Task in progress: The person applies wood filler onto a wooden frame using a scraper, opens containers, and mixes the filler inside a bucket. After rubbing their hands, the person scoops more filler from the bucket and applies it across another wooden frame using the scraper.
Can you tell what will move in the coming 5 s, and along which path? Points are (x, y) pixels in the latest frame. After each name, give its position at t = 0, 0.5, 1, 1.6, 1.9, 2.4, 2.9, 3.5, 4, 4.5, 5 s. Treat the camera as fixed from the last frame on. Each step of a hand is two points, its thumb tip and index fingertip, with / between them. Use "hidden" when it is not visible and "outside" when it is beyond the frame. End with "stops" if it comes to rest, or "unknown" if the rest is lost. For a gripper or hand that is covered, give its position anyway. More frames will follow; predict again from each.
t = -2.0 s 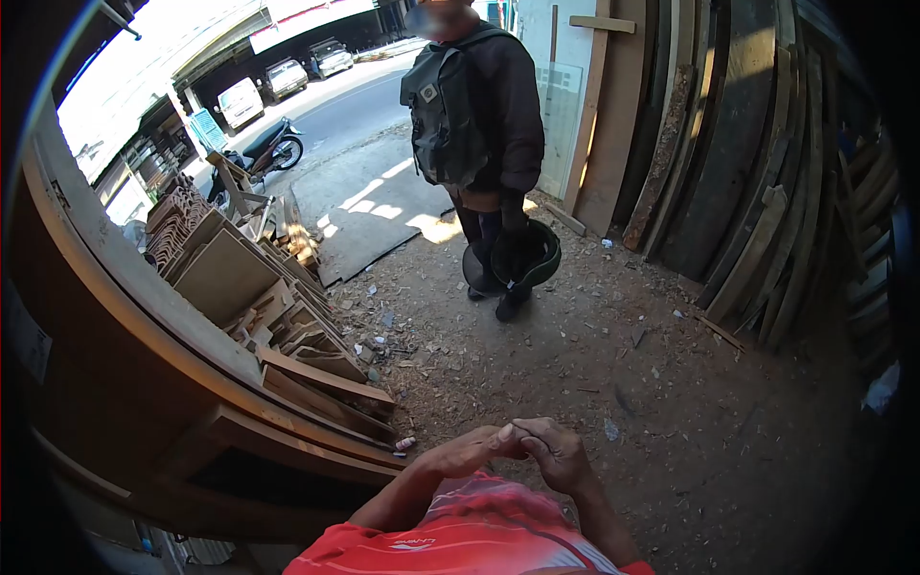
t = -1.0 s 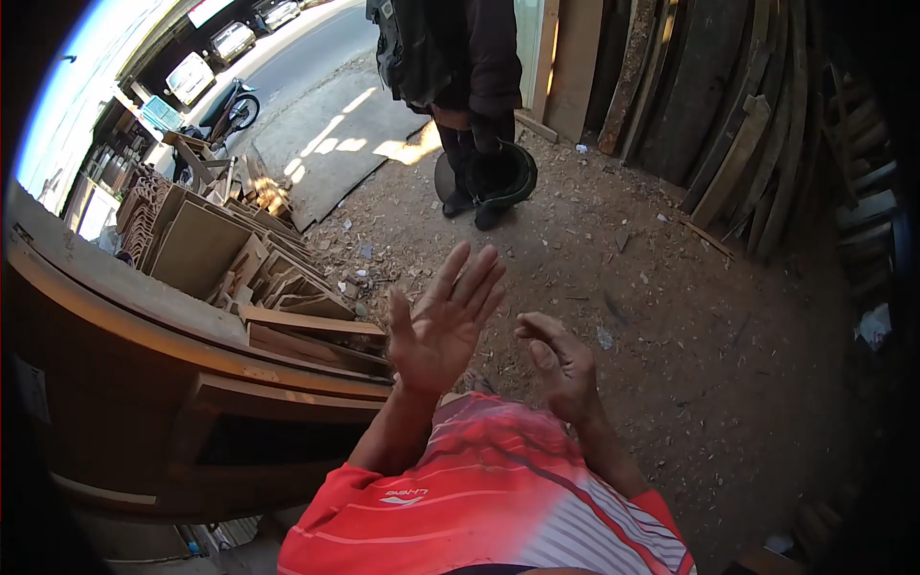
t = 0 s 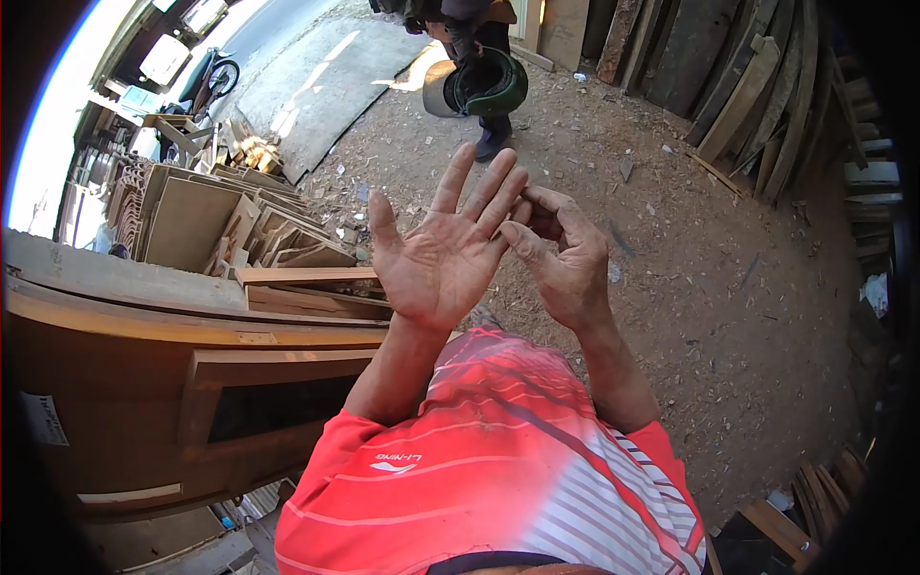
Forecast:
left hand: (370, 190)/(475, 146) (363, 194)/(461, 148) (402, 270)/(479, 174) (431, 267)/(512, 198) (352, 192)/(451, 137) (343, 262)/(402, 239) (274, 243)/(284, 229) (439, 391)/(452, 403) unknown
right hand: (508, 232)/(522, 189) (508, 220)/(510, 195) (499, 218)/(494, 198) (523, 223)/(516, 217) (533, 212)/(525, 211) (369, 309)/(368, 301) (295, 283)/(290, 270) (460, 194)/(470, 194) unknown

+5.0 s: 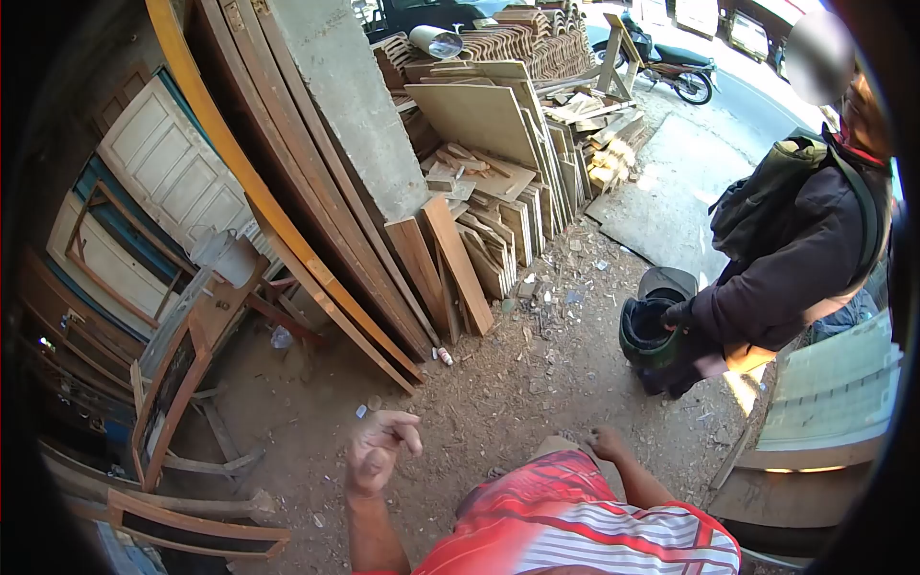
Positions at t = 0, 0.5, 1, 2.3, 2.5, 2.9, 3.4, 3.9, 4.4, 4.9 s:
right hand: (586, 443)/(590, 438) (621, 434)/(623, 434) (613, 413)/(614, 413) (563, 317)/(556, 287) (558, 327)/(555, 296) (566, 333)/(557, 308) (576, 326)/(564, 306) (580, 325)/(571, 310) (584, 330)/(574, 317) (590, 330)/(580, 319)

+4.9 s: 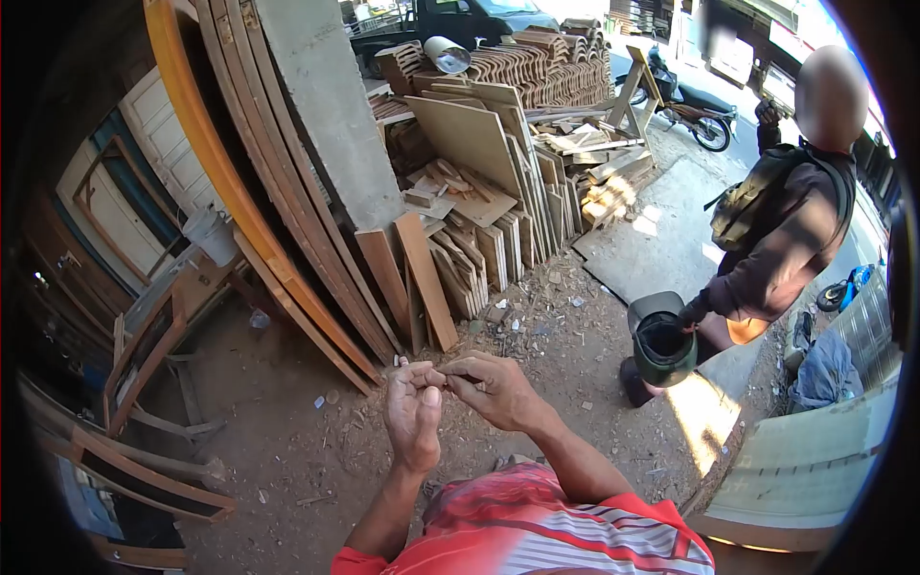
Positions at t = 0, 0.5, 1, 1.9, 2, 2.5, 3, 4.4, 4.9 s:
left hand: (432, 394)/(425, 366) (430, 403)/(430, 376) (450, 400)/(448, 379) (307, 459)/(335, 446) (299, 482)/(320, 474) (352, 522)/(365, 520) (330, 524)/(347, 527) (172, 396)/(173, 397) (157, 286)/(156, 278)
right hand: (453, 383)/(446, 370) (452, 395)/(457, 386) (489, 386)/(492, 376) (516, 465)/(525, 455) (547, 477)/(552, 467) (473, 460)/(481, 457) (431, 454)/(441, 450) (191, 308)/(193, 302) (201, 284)/(201, 277)

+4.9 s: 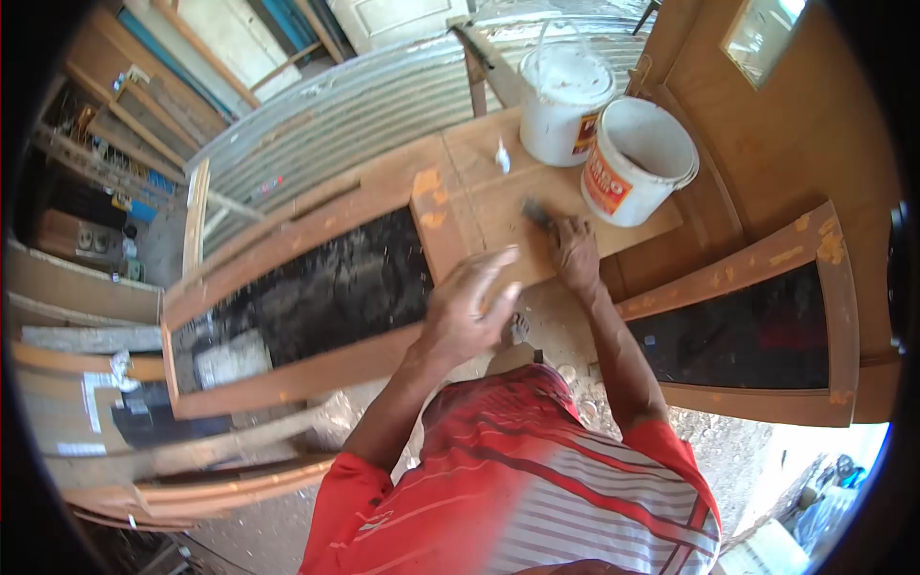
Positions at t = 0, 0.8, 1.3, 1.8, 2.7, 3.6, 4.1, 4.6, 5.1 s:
metal scraper with dark handle: (543, 218) (653, 107) (638, 105) (637, 112) (635, 106) hidden hidden (561, 104) (561, 104)
round white bucket lid: (568, 72) (568, 72) (565, 73) (566, 74) (567, 71) (442, 138) (454, 143) stops
left hand: (510, 285)/(511, 253) (597, 111)/(575, 60) (592, 106)/(575, 60) (592, 107)/(575, 61) (596, 101)/(575, 54) (416, 124)/(414, 139) (432, 134)/(425, 149) stops
right hand: (553, 238)/(556, 222) (660, 126)/(660, 113) (649, 111)/(646, 100) (648, 116)/(647, 111) (643, 110)/(632, 113) (571, 81)/(575, 83) (574, 93)/(575, 97) stops

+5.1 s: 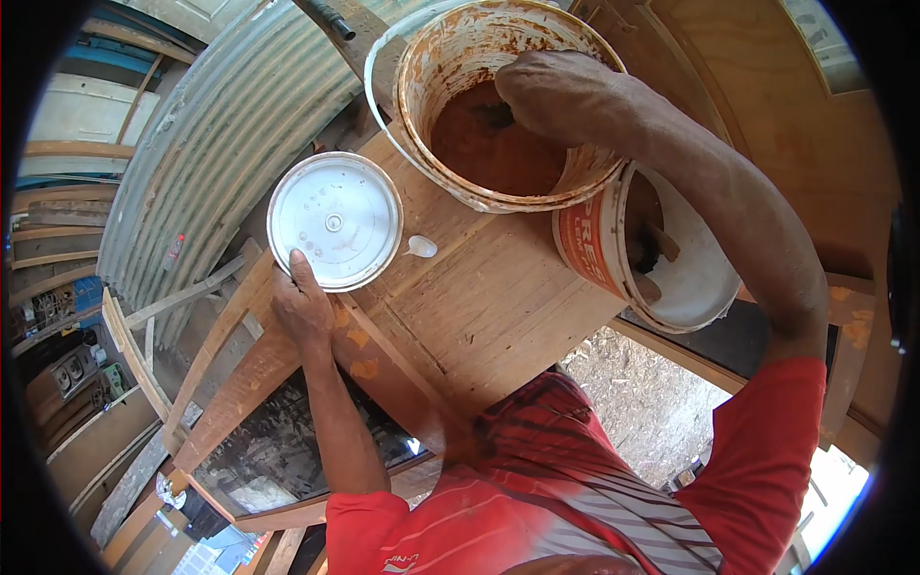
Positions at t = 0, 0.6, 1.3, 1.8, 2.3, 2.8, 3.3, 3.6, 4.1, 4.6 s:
metal scraper with dark handle: (497, 114) (483, 107) (696, 257) (506, 509) (479, 495) (447, 470) (436, 474) (427, 482) (430, 496) (436, 498)
left hand: (294, 251)/(295, 250) (297, 252)/(297, 252) (279, 265)/(266, 250) (412, 471)/(393, 458) (411, 466)/(406, 449) (410, 461)/(407, 446) stops
right hand: (527, 98)/(530, 103) (518, 97)/(538, 103) (745, 327)/(711, 287) (514, 525)/(509, 515) (481, 511)/(480, 498) (442, 484)/(435, 476) (424, 481)/(434, 472) (415, 485)/(434, 486) (425, 504)/(437, 498) (431, 508)/(442, 501)

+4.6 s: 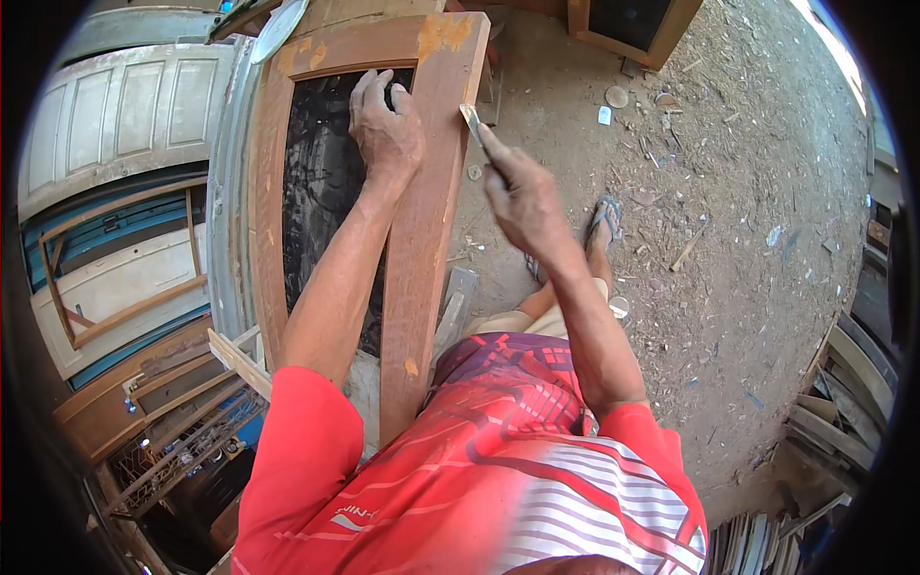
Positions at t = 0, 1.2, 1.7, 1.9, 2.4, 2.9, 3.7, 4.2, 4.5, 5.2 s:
metal scraper with dark handle: (476, 128) (498, 139) (486, 123) (483, 114) (490, 119) (511, 89) (498, 147) (501, 201) (522, 156) (488, 162)
left hand: (396, 89)/(388, 75) (398, 87)/(389, 74) (400, 88)/(390, 74) (398, 87)/(389, 73) (400, 88)/(390, 74) (399, 86)/(390, 72) (398, 88)/(390, 73) (397, 88)/(391, 73) (399, 89)/(388, 75) (409, 383)/(374, 376)
right hand: (503, 178)/(491, 132) (516, 172)/(509, 137) (495, 124)/(492, 118) (484, 111)/(487, 111) (496, 119)/(502, 120) (512, 91)/(518, 108) (510, 152)/(513, 187) (509, 204)/(514, 232) (526, 168)/(533, 192) (487, 169)/(494, 172)

